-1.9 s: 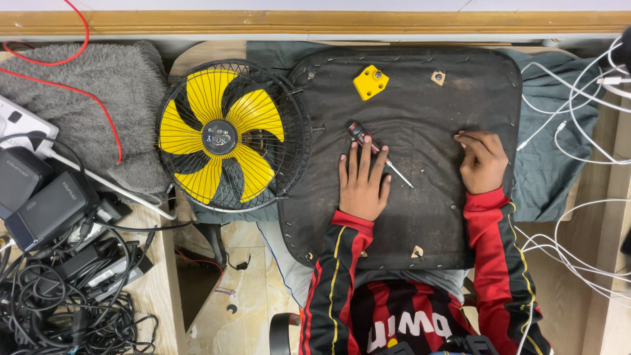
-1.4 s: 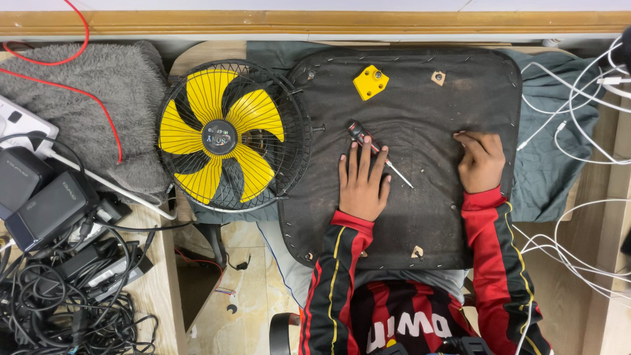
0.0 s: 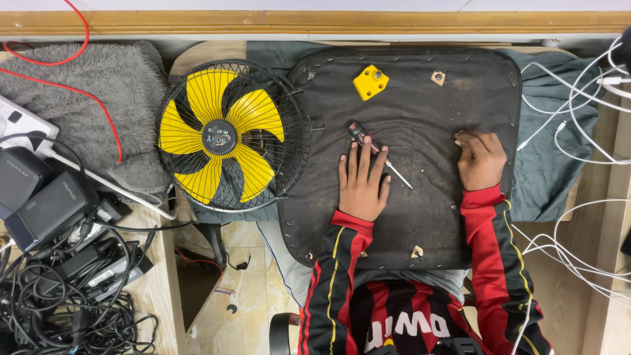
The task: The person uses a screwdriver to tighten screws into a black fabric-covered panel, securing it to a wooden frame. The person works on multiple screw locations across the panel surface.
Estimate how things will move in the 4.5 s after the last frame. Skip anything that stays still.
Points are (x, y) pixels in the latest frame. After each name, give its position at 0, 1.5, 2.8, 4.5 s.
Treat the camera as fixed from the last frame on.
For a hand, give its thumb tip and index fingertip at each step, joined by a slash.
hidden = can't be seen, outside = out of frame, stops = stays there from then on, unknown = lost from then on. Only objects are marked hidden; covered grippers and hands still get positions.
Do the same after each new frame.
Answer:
right hand: (462, 140)/(460, 136) (462, 141)/(463, 138) (462, 142)/(462, 139) (447, 141)/(464, 132)

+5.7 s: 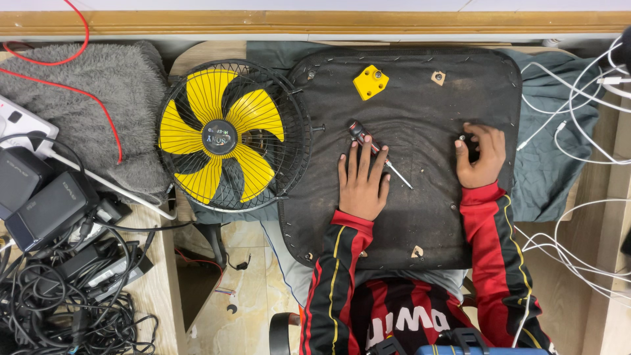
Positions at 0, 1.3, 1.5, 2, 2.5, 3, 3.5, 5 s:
red and black screwdriver: (376, 150) (380, 149) (381, 151) (552, 142) (530, 144) (521, 116) (521, 140) (407, 156)
left hand: (387, 176)/(384, 147) (365, 175)/(347, 148) (367, 174)/(351, 145) (389, 175)/(363, 140) (386, 172)/(363, 138) (384, 170)/(363, 139) (384, 170)/(363, 139) (401, 199)/(400, 157)
right hand: (458, 140)/(465, 134) (380, 191)/(391, 174) (387, 186)/(393, 175) (494, 136)/(502, 136) (483, 135)/(487, 135) (473, 132)/(488, 124) (474, 135)/(490, 126) (463, 149)/(465, 137)

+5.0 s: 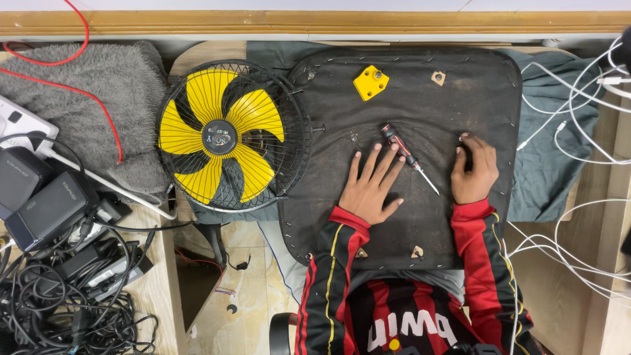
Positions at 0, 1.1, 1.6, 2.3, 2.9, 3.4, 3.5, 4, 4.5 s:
left hand: (401, 199)/(400, 156) (393, 183)/(390, 155) stops
right hand: (463, 149)/(465, 137) (484, 152)/(479, 137) (459, 139)/(467, 139) (456, 139)/(464, 136) (457, 143)/(464, 139) (459, 137)/(467, 139) (458, 135)/(469, 139) (464, 139)/(470, 133) (415, 180)/(427, 171)

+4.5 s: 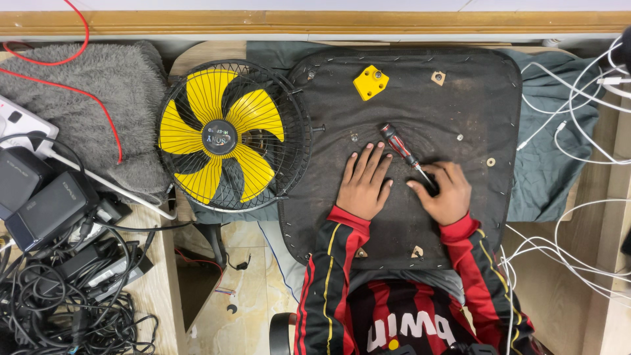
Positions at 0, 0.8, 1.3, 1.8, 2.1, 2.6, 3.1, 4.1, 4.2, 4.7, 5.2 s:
red and black screwdriver: (407, 156) (533, 143) (531, 140) (517, 136) (513, 138) (505, 137) (525, 145) (505, 139) (506, 138) (512, 136) (505, 135)
right hand: (414, 180)/(426, 170) (493, 135)/(498, 133) (484, 137)/(495, 133) (476, 134)/(483, 134) (469, 135)/(476, 128) (466, 136)/(468, 132) (474, 138)/(482, 130) (469, 136)/(475, 136) (467, 135)/(479, 133) (466, 134)/(472, 132) (468, 139)/(483, 129)

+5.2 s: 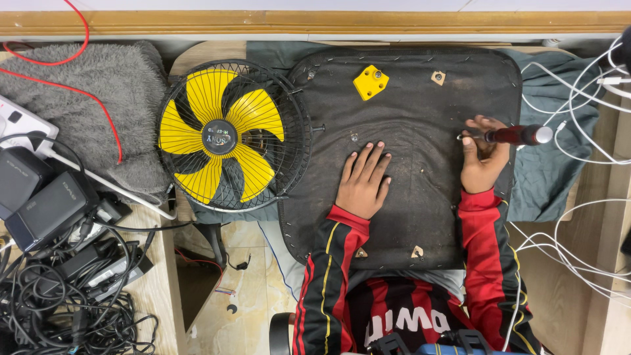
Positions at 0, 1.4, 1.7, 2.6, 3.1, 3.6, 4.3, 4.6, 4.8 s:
red and black screwdriver: (506, 135) (523, 131) (523, 136) (531, 136) (528, 119) (417, 127) (385, 155) (358, 147) (363, 126)
left hand: (387, 178)/(387, 155) (387, 178)/(387, 156) (387, 178)/(388, 156) (378, 172)/(366, 144) (377, 169)/(358, 136) (353, 142)/(351, 137) (349, 144)/(348, 138) (348, 146)/(345, 143) (349, 144)/(346, 143)
right hand: (469, 139)/(483, 129) (474, 137)/(488, 125) (469, 136)/(487, 126) (474, 134)/(487, 131) (465, 128)/(475, 128) (376, 135)/(379, 134) (358, 141)/(359, 143) (360, 140)/(356, 137) (359, 133)/(355, 132)

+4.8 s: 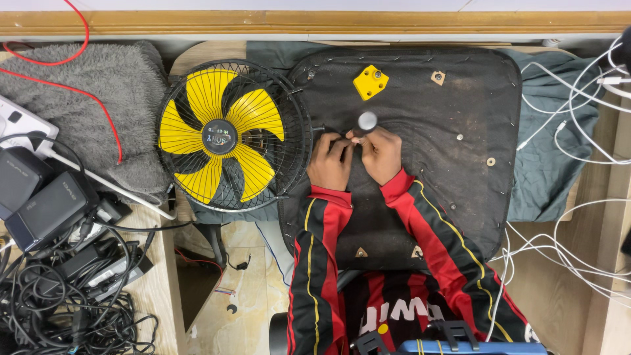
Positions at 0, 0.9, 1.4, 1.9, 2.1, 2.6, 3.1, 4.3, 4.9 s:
red and black screwdriver: (364, 126) (368, 128) (380, 148) (372, 144) (344, 154) (363, 131) (357, 193) (367, 223) (496, 162)
left hand: (350, 144)/(347, 143) (351, 145)/(348, 137) (351, 145)/(348, 137) (352, 146)/(348, 137) (350, 145)/(345, 137) (352, 144)/(350, 139) (351, 144)/(351, 138) (357, 175)/(357, 144) (370, 210)/(366, 174)
right hand: (360, 133)/(356, 132) (354, 138)/(355, 132) (355, 142)/(354, 136) (361, 142)/(355, 137) (359, 144)/(355, 136) (361, 138)/(361, 131) (369, 143)/(361, 143) (366, 188)/(361, 174) (454, 166)/(450, 167)

